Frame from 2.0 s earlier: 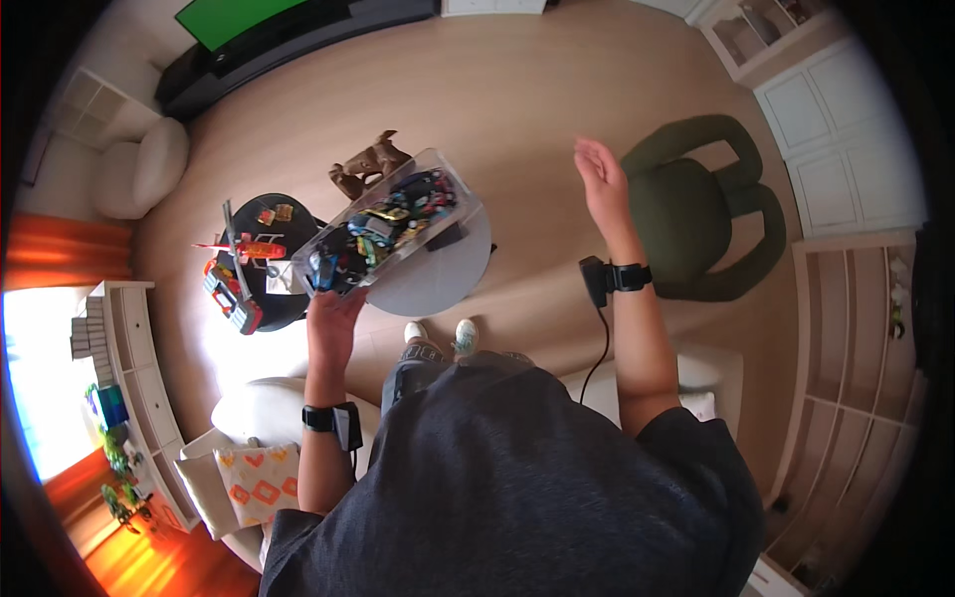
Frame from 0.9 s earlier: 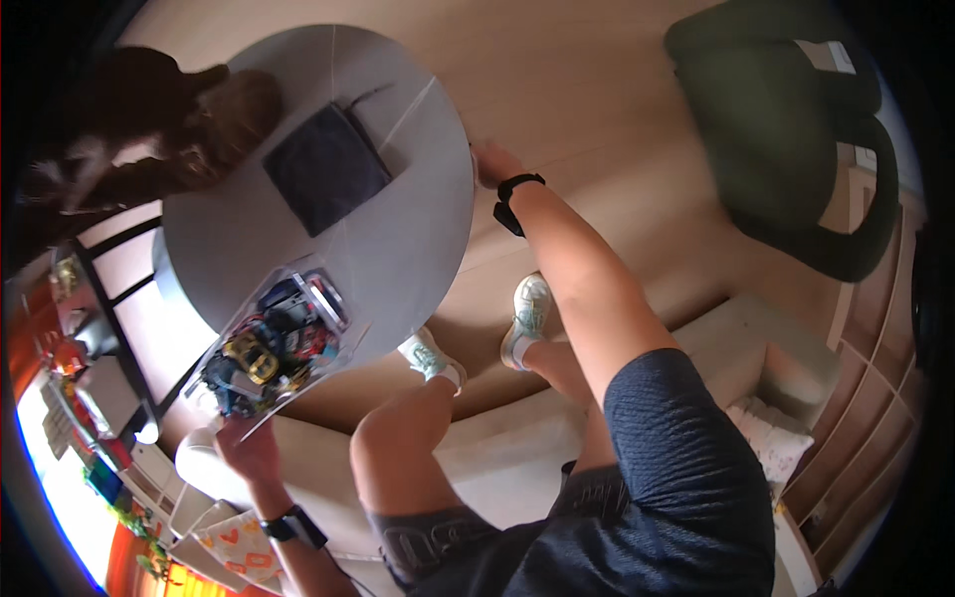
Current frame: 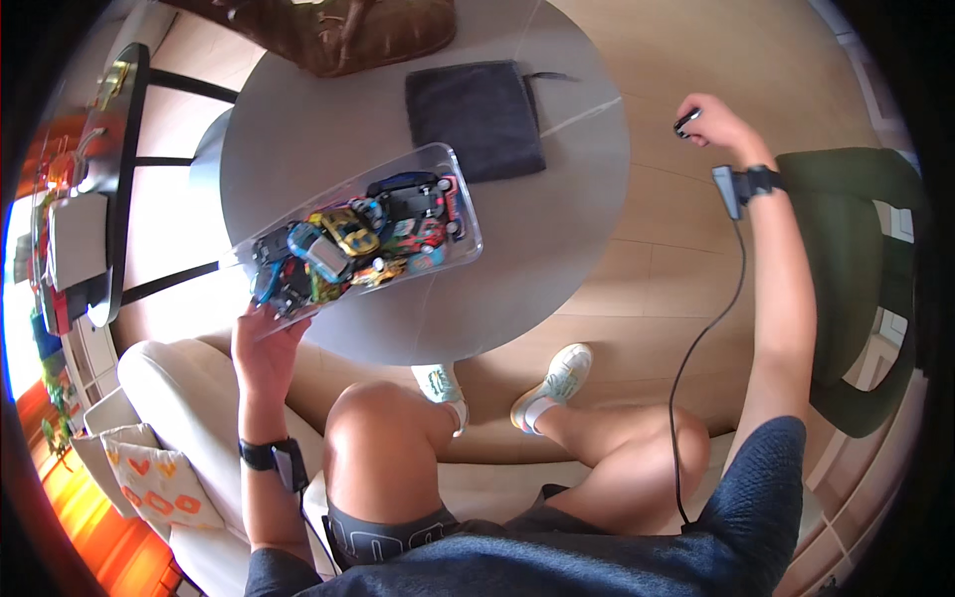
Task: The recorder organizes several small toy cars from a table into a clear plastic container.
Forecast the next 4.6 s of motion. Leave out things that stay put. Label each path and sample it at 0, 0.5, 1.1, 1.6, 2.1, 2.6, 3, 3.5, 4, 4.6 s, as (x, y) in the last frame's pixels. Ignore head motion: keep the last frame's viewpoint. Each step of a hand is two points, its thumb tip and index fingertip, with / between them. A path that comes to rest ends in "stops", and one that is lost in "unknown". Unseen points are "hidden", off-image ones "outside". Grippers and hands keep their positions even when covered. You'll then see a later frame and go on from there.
clear plastic container: (358, 239) (361, 257) (342, 306) (372, 291) (370, 261) (371, 252) (354, 263) (357, 221) (353, 233) (355, 242)
light blue toy van: hidden hidden hidden (463, 252) (444, 165) (470, 144) stops
small dark toy car: (686, 122) (487, 152) hidden hidden hidden hidden hidden hidden hidden hidden
left hand: (253, 306)/(276, 285) (281, 275)/(304, 264) (246, 244)/(289, 246) (303, 252)/(331, 238) (311, 218)/(334, 238) (313, 204)/(331, 225) (303, 303)/(304, 230) (292, 193)/(308, 193) (281, 203)/(315, 219) (272, 202)/(314, 251)
right hand: (684, 128)/(676, 117) (480, 168)/(476, 140) (479, 185)/(524, 113) (470, 224)/(467, 224) (466, 173)/(468, 193) (463, 162)/(464, 180) (456, 146)/(463, 164) (453, 147)/(462, 157) (463, 143)/(474, 146) (462, 130)/(491, 146)

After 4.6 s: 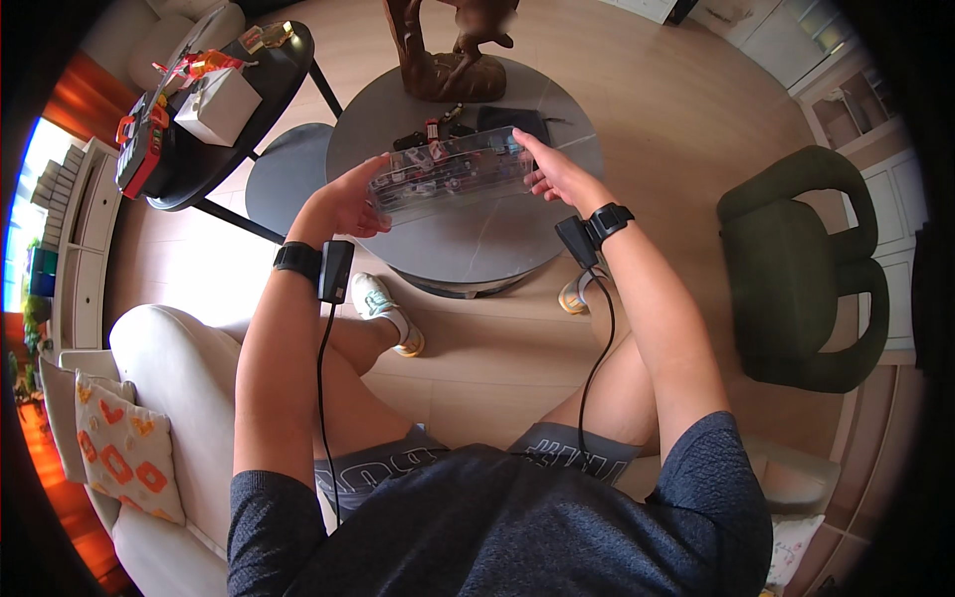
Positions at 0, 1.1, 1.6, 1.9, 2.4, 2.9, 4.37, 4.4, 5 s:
clear plastic container: (452, 173) (470, 189) (466, 226) stops
black toy car: hidden hidden hidden (530, 171) (530, 171) (527, 178) (488, 210) (489, 210) (525, 197)
silver toy car: hidden hidden (377, 184) (377, 184) (377, 184) (381, 179) (454, 226) (454, 223) (453, 206)
left hand: (388, 152)/(391, 208) (385, 220)/(396, 205) (389, 232)/(385, 242) (396, 219)/(390, 238) (374, 193)/(372, 178) (375, 206)/(370, 192) (445, 240)/(451, 236) (445, 237)/(451, 236) (473, 237)/(464, 236)
right hand: (516, 132)/(519, 161) (539, 168)/(543, 177) (535, 224)/(545, 233) (543, 177)/(554, 183) (541, 151)/(540, 143) (542, 187)/(538, 175) (509, 237)/(510, 223) (509, 236)/(510, 223) (528, 208)/(544, 203)

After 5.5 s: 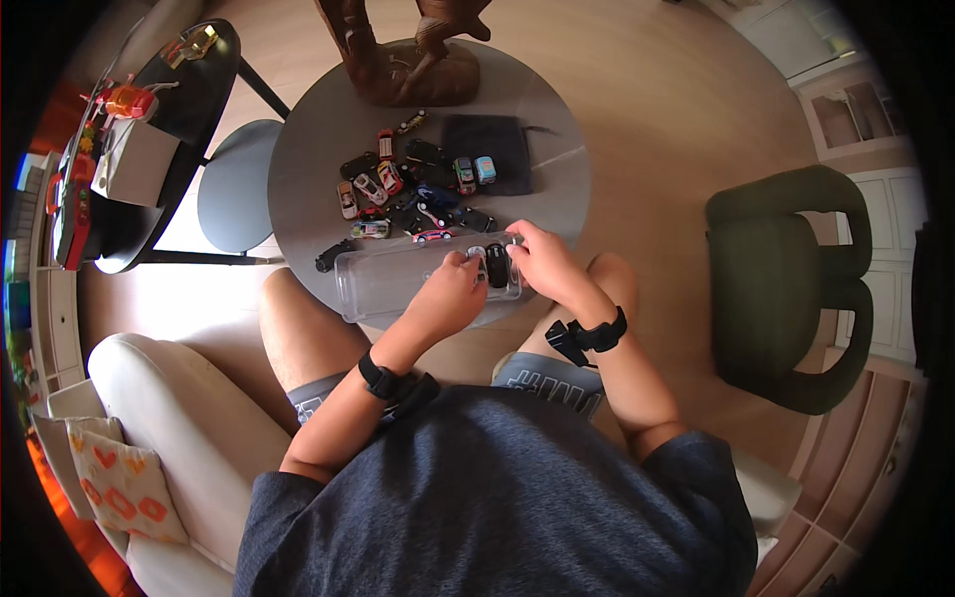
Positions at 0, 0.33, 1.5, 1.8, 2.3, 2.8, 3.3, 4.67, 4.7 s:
bright blue toy car: (333, 255) (333, 251) (336, 240) (312, 233) (425, 282) (431, 283) (435, 291) (439, 277) (439, 277)
left hand: (484, 283)/(477, 259) (373, 259)/(373, 243) (337, 258)/(327, 236) (329, 249)/(314, 232) (439, 297)/(406, 295) (432, 296)/(415, 282) (431, 289)/(413, 277) (443, 305)/(434, 310) (443, 305)/(434, 309)
right hand: (509, 247)/(511, 237) (509, 221)/(513, 209) (468, 293)/(465, 286) (478, 296)/(480, 287) (510, 247)/(518, 238) (502, 250)/(511, 243) (505, 255)/(513, 246) (464, 306)/(486, 317) (464, 305)/(486, 316)

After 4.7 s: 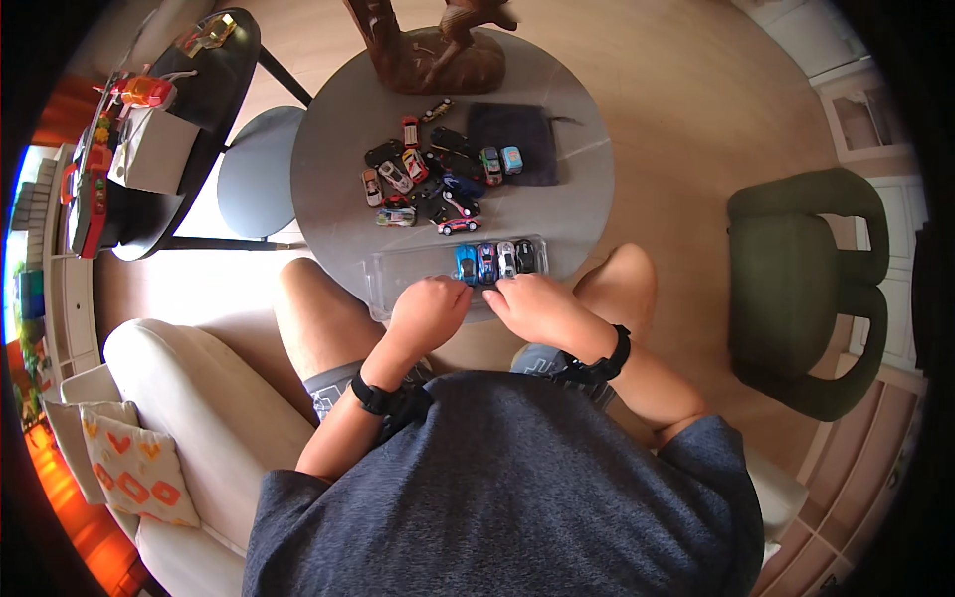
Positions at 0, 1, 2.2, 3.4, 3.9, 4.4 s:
white and orange toy car: (372, 187) (348, 189) (428, 293) (444, 267) stops
left hand: (467, 295)/(458, 299) (350, 206)/(341, 187) (426, 286)/(416, 282) (426, 319)/(423, 316) (430, 315)/(440, 311) (433, 309)/(439, 299)
right hand: (488, 297)/(510, 307) (525, 228)/(533, 222) (525, 227)/(530, 226) (533, 239)/(533, 231) stops

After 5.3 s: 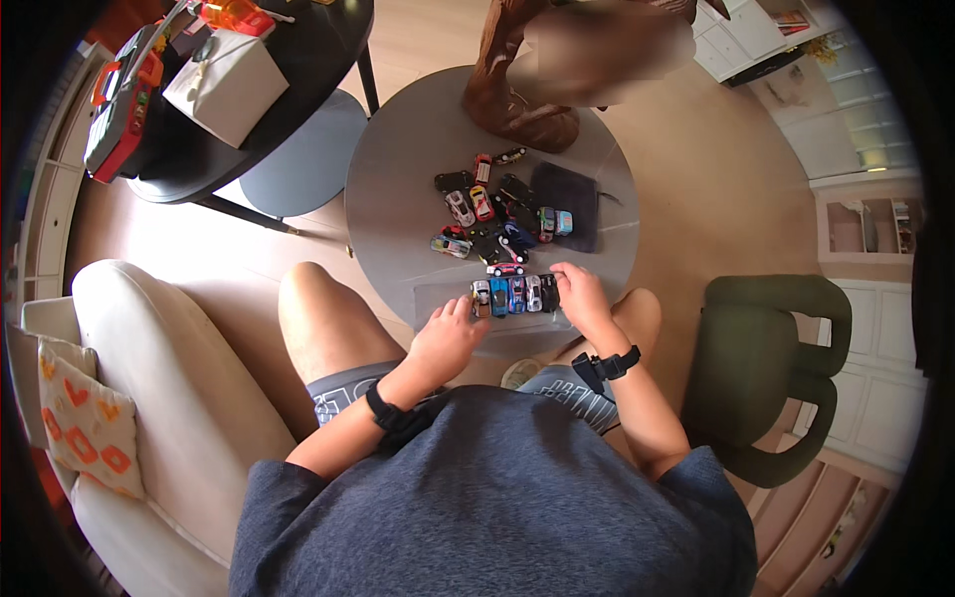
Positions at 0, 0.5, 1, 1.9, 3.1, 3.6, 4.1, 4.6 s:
clear plastic container: (494, 304) (493, 304) (493, 304) (493, 304) (476, 298) stops
gray toy car with green and red markings: (546, 224) (545, 225) (569, 200) (456, 297) (465, 302) stops
white and green toy car: (451, 246) (451, 246) (451, 246) (451, 246) (441, 242) (454, 311) stops
left hand: (465, 339)/(476, 328) (463, 340)/(477, 328) (471, 341)/(480, 326) (468, 306)/(450, 299) (424, 250)/(432, 227) (437, 306)/(453, 300) (423, 287)/(416, 282) (450, 305)/(440, 303)
right hand: (559, 275)/(553, 270) (559, 236)/(559, 208) (559, 214)/(564, 189) (506, 312)/(497, 299) (554, 282)/(552, 264) stops

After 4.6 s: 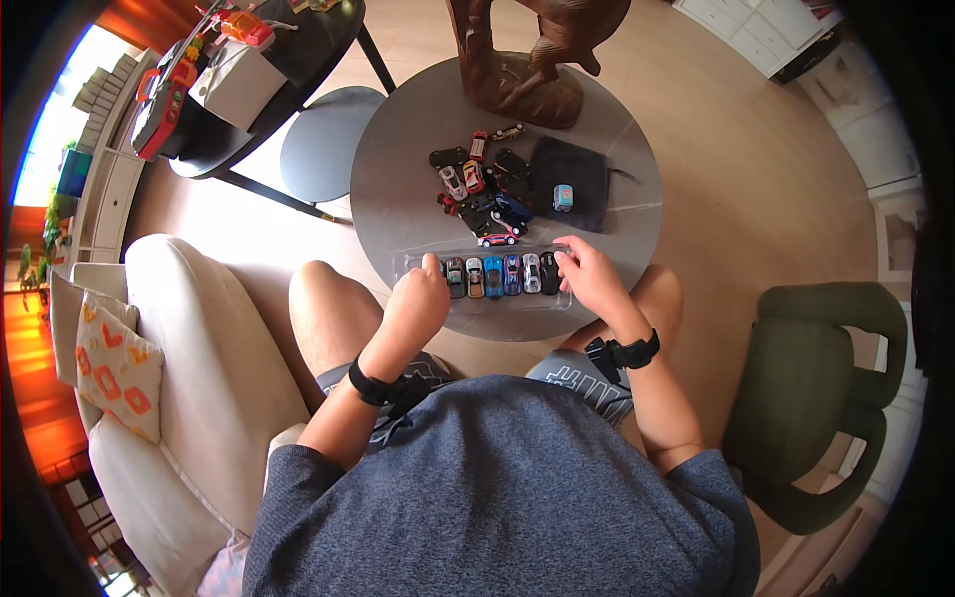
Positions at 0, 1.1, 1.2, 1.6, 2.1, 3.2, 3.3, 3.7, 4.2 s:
white toy car with dark windows: (452, 182) (421, 261) (420, 264) (416, 274) stops
left hand: (441, 281)/(430, 278) (420, 276)/(406, 256) (426, 285)/(416, 275) (416, 275)/(404, 263) (415, 289)/(415, 275) (404, 297)/(398, 267) (404, 300)/(399, 269) (402, 300)/(397, 269) (401, 282)/(386, 256)

